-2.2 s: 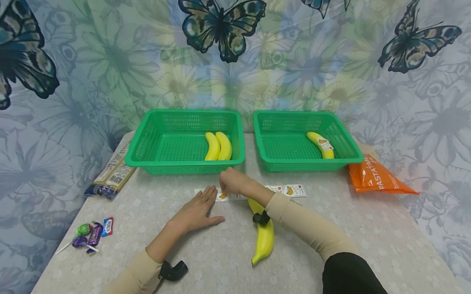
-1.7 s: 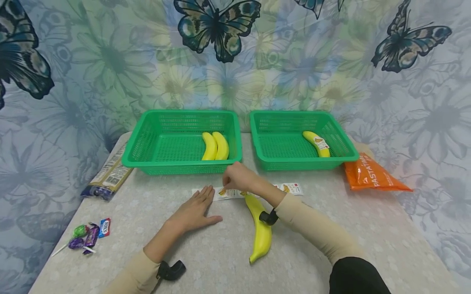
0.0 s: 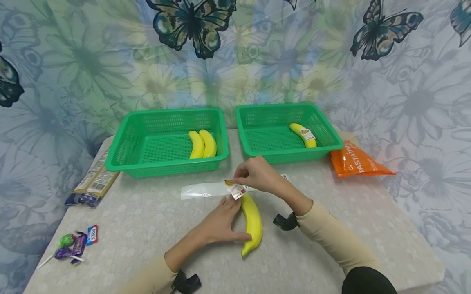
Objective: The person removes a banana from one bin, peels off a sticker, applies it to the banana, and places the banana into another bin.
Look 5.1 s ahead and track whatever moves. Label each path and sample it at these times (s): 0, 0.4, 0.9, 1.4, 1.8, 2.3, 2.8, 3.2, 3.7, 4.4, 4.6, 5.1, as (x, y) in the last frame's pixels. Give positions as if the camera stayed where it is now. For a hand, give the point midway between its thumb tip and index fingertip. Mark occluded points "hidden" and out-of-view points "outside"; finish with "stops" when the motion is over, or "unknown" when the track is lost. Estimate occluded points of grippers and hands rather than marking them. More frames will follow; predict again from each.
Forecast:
white sticker with banana picture: (235, 189) (238, 192) (248, 206) (252, 213) stops
right hand: (228, 183) (232, 184) (244, 199) (247, 207) (247, 208) (248, 207) (249, 206) (249, 207) (248, 208) (250, 214) (251, 217) (246, 212)

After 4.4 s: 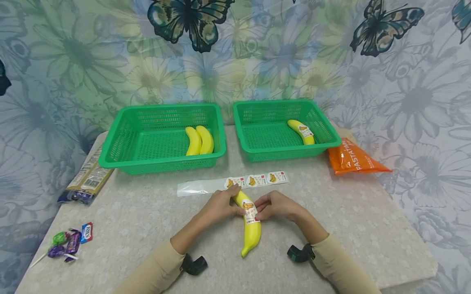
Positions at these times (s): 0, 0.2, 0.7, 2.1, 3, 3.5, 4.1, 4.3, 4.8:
yellow banana: (252, 222) (252, 222) (253, 223) (253, 222) (299, 140) (295, 119) (293, 133) stops
white sticker with banana picture: (250, 212) (250, 213) (250, 213) (251, 213) (295, 134) (293, 114) (292, 131) stops
left hand: (238, 198) (238, 198) (238, 198) (246, 133) (245, 135) stops
right hand: (248, 212) (249, 214) (244, 210) (242, 210) (286, 131) (286, 112) (286, 131) stops

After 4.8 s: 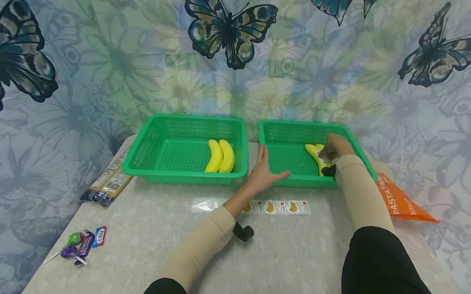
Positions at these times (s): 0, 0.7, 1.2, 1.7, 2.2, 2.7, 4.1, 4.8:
yellow banana: (216, 155) (216, 155) (216, 155) (216, 155) (216, 155) (216, 155) (214, 156) (220, 142)
left hand: (271, 158) (198, 150) (134, 150) stops

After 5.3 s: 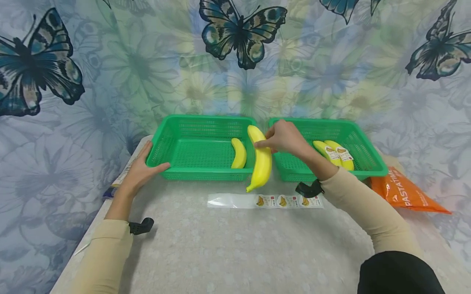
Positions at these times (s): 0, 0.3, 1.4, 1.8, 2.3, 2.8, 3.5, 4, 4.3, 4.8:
yellow banana: (263, 159) (275, 192) (281, 240) stops
left hand: (153, 150) (154, 150) (154, 149) (186, 164) (245, 208) stops
right hand: (252, 147) (265, 176) (271, 224) (271, 224) (272, 224) (272, 226) (274, 218) (261, 192) (253, 193) (254, 196)

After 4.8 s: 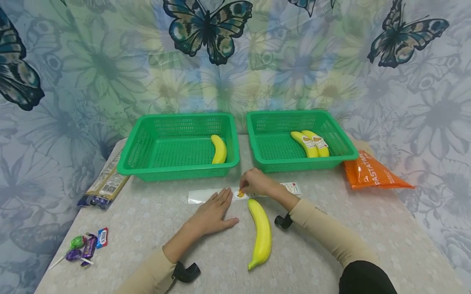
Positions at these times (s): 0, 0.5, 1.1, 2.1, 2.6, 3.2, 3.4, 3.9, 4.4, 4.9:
white sticker with banana picture: (245, 193) (246, 192) (254, 188) (260, 186) (261, 199) (265, 227) (264, 226) stops
right hand: (235, 191) (235, 189) (244, 181) (252, 181) (257, 193) (260, 219) stops

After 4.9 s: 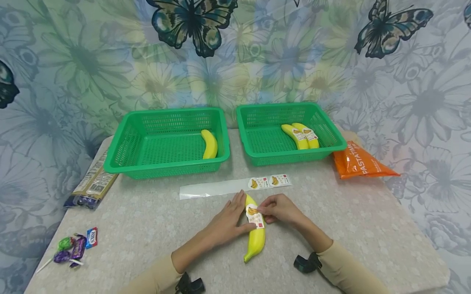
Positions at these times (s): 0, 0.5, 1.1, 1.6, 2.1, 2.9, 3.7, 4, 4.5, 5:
yellow banana: (257, 227) (257, 227) (260, 228) (260, 227) (260, 227) (275, 210) (289, 125) (285, 121) (285, 137) (286, 139)
white sticker with banana picture: (255, 216) (255, 217) (257, 217) (257, 217) (258, 217) (272, 201) (285, 118) (282, 115) (283, 134) (285, 136)
left hand: (245, 208) (245, 206) (244, 202) (240, 189) (250, 143) (251, 139) stops
right hand: (252, 210) (252, 210) (253, 209) (250, 212) (249, 214) (262, 194) (276, 113) (275, 113) (276, 131) (278, 135)

